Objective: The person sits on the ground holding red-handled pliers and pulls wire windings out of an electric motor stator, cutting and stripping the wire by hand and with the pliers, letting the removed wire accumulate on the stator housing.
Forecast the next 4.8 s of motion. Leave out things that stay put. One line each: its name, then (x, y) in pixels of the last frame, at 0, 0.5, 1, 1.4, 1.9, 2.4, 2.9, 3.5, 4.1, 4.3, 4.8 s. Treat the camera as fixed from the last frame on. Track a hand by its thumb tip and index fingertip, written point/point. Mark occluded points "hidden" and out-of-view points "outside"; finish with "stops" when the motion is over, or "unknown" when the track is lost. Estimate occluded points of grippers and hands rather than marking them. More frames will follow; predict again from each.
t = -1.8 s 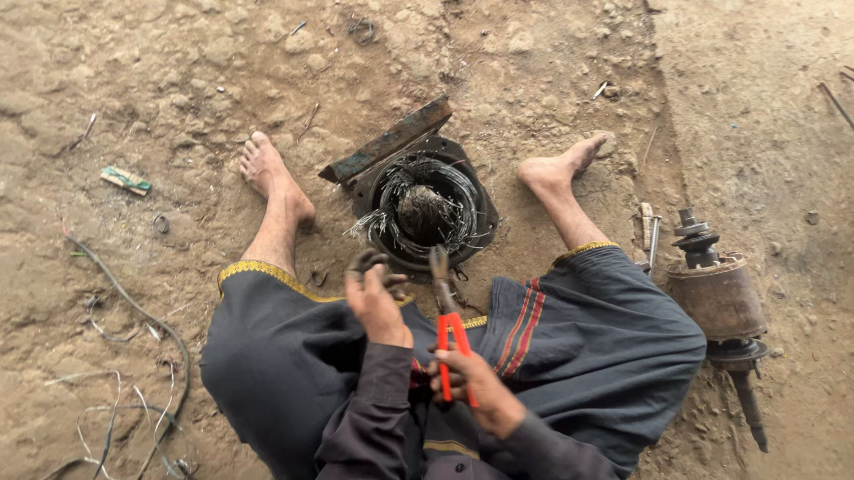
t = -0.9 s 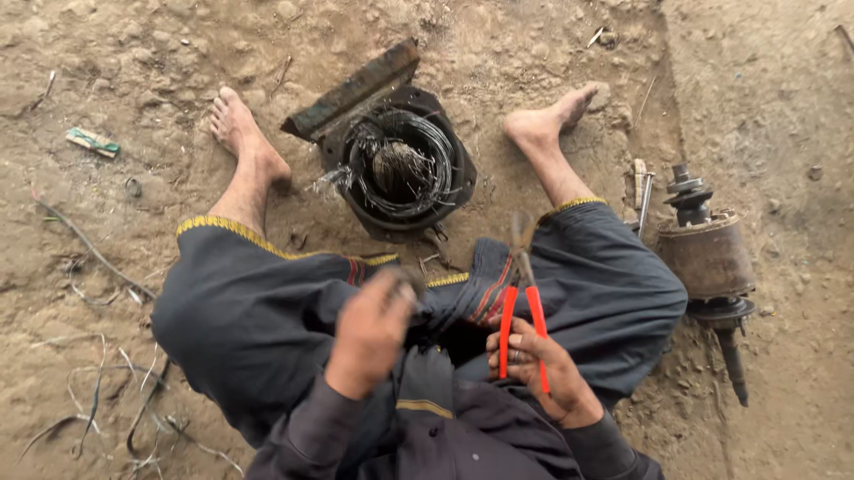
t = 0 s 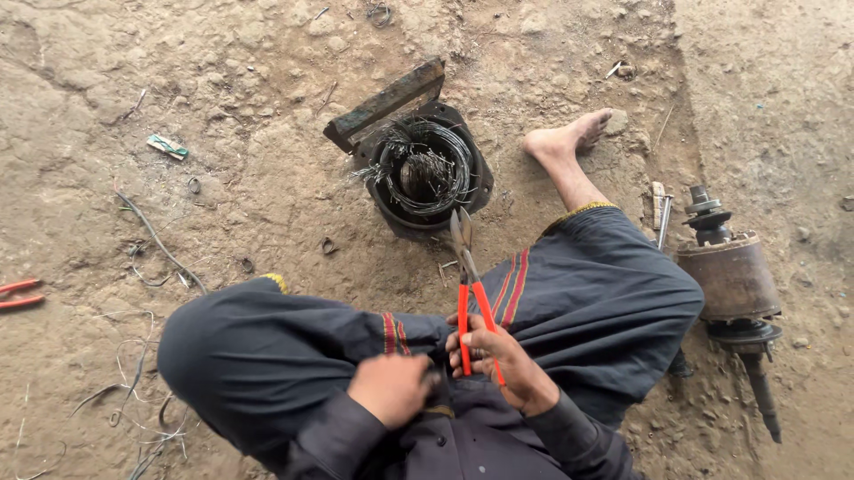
red-handled pliers: (470, 281) (466, 288) (470, 295) (493, 302) (457, 296) (425, 263) (439, 260) (425, 247) (428, 247) (444, 246) (434, 252)
left hand: (432, 379)/(418, 374) (416, 196)/(413, 196) (416, 187)/(414, 188) (422, 165)/(421, 175) (407, 193)/(412, 197) (410, 185)/(407, 191) (410, 186)/(407, 192) (414, 178)/(413, 178) (408, 182)/(412, 177) (410, 175)/(413, 178) (403, 181)/(415, 173)
right hand: (469, 337)/(451, 325) (458, 336)/(446, 328) (464, 344)/(450, 337) (480, 351)/(468, 341) (451, 342)/(439, 336) (418, 300)/(409, 299) (432, 299)/(417, 302) (401, 254)/(408, 248) (410, 248)/(412, 256) (423, 245)/(422, 259) (415, 255)/(414, 266)

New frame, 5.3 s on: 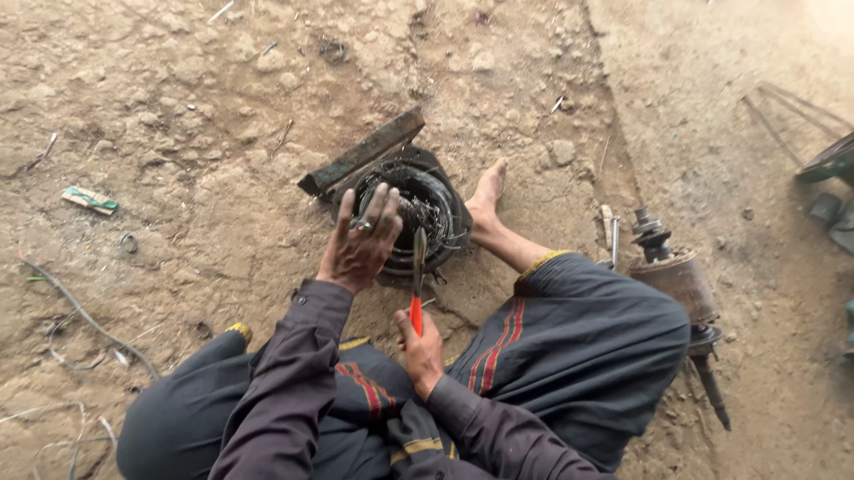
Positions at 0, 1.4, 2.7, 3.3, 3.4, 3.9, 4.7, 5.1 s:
red-handled pliers: (416, 297) (423, 298) (426, 296) (428, 310) (426, 308) (431, 305) (427, 314) (426, 312)
left hand: (405, 211)/(402, 195) (377, 205)/(379, 127) (383, 252)/(398, 218) (401, 255)/(397, 217) (395, 255)/(392, 213) (391, 229)/(396, 227) (395, 207)/(394, 204) (404, 222)/(398, 236)
right hand: (396, 300)/(394, 306) (400, 298)/(403, 311) (403, 305)/(410, 310) (405, 317)/(409, 319) (404, 316)/(406, 320) (410, 317)/(410, 316) (407, 327)/(410, 322) (407, 324)/(409, 326)

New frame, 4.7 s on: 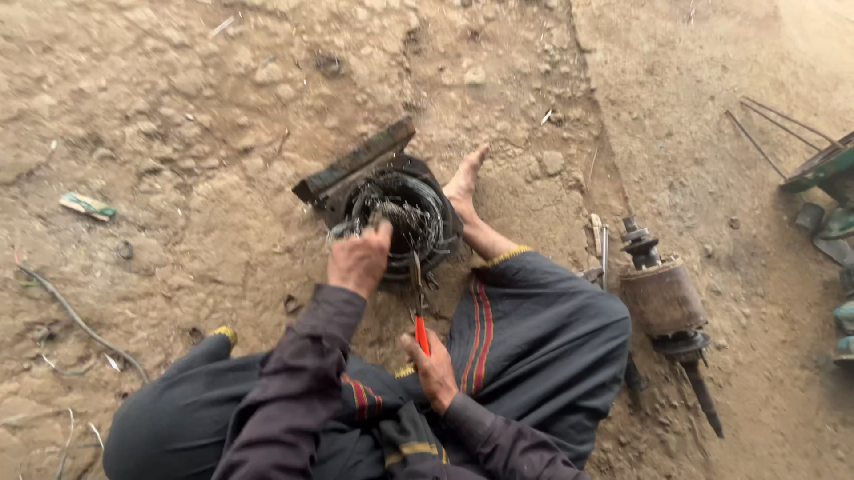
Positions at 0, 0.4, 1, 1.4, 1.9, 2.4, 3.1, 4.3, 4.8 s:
red-handled pliers: (419, 317) (418, 315) (416, 313) (400, 315) (404, 300) (393, 292) (395, 283) (408, 307) (398, 291)
left hand: (387, 210)/(386, 207) (396, 226)/(390, 239) (401, 224)/(395, 214) (395, 207)/(390, 197) (376, 233)/(385, 205) (374, 262)/(375, 244) (381, 245)/(378, 235) (369, 226)/(379, 229) (360, 227)/(359, 236)
right hand: (399, 330)/(403, 326) (399, 327)/(401, 330) (397, 327)/(396, 338) (387, 329)/(383, 356) (400, 306)/(378, 333) (378, 297)/(372, 315) (376, 291)/(371, 308) (389, 321)/(382, 321) (376, 305)/(383, 311)

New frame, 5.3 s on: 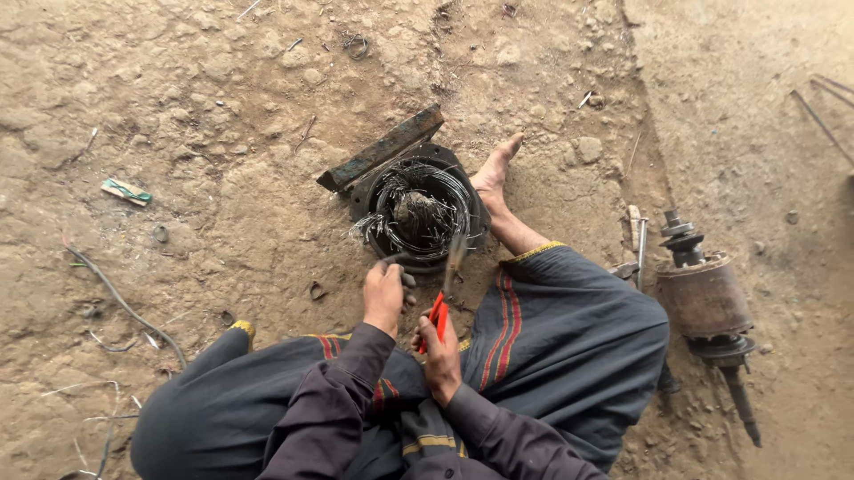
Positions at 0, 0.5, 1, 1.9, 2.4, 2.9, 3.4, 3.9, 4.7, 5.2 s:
red-handled pliers: (442, 295) (425, 286) (441, 292) (429, 289) (390, 283) (455, 308) (433, 298) (432, 298) (426, 283) (415, 284)
left hand: (399, 253)/(410, 246) (411, 235)/(420, 224) (377, 198)/(378, 210) (238, 227)/(246, 215) (249, 223)/(259, 207) (405, 241)/(398, 233) (396, 244)/(393, 239) (401, 241)/(386, 232) (448, 248)/(438, 272) (445, 264)/(426, 255)
right hand: (419, 307)/(416, 304) (406, 302)/(423, 304) (416, 314)/(429, 303) (408, 302)/(413, 305) (363, 320)/(381, 294) (456, 350)/(441, 331) (437, 323)/(402, 337) (435, 323)/(395, 332) (414, 286)/(402, 305) (398, 286)/(378, 302)

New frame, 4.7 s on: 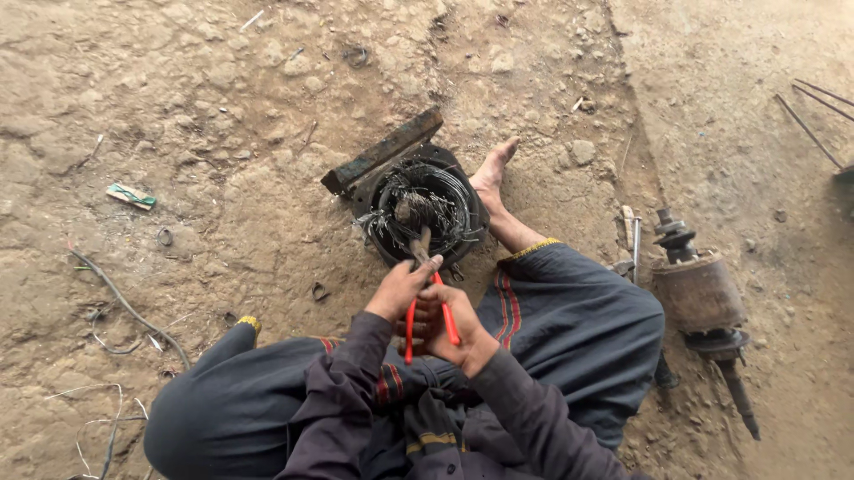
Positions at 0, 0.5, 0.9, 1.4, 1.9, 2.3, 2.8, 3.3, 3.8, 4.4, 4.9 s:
left hand: (449, 245)/(439, 270) (446, 261)/(426, 253) (445, 265)/(416, 267) (447, 273)/(416, 277) (461, 280)/(413, 274) (466, 283)/(424, 276) (466, 275)/(420, 277) (464, 266)/(419, 276) (458, 264)/(420, 284) (415, 252)/(392, 252) (400, 277)/(385, 273)
right hand: (415, 284)/(404, 302) (400, 284)/(380, 301) (406, 295)/(419, 298) (408, 291)/(408, 300) (410, 290)/(396, 308) (407, 294)/(396, 310) (406, 296)/(397, 312) (405, 290)/(397, 298) (403, 284)/(392, 292) (419, 285)/(416, 289) (414, 308)/(415, 306)

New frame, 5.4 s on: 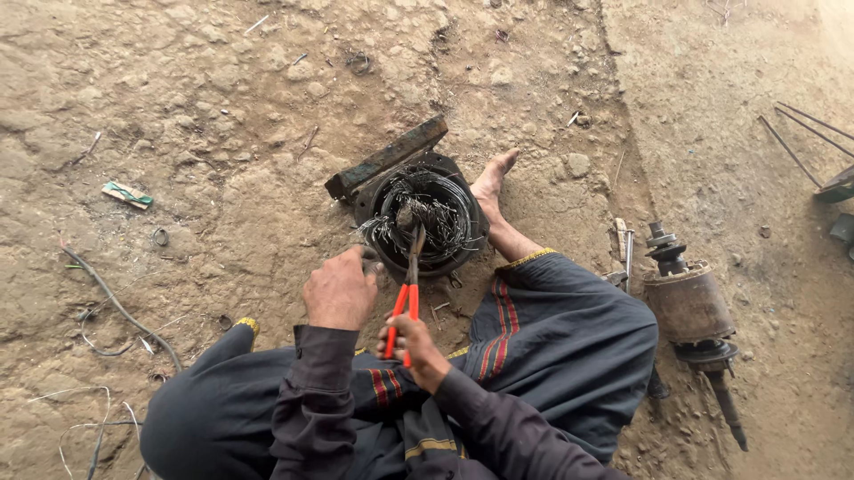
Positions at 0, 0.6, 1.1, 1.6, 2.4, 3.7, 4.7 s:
red-handled pliers: (410, 284) (410, 293) (411, 301) (385, 281) (435, 284) (425, 300) (430, 299)
left hand: (377, 267)/(368, 255) (338, 240)/(319, 239) (350, 209)/(350, 200) (348, 211)/(350, 203) (360, 213)/(364, 209) (402, 265)/(390, 268) (403, 265)/(392, 268)
right hand: (385, 313)/(382, 310) (322, 306)/(338, 286) (383, 330)/(390, 308) (363, 317)/(370, 294) (400, 314)/(416, 293) (442, 334)/(392, 338) (440, 334)/(395, 340)

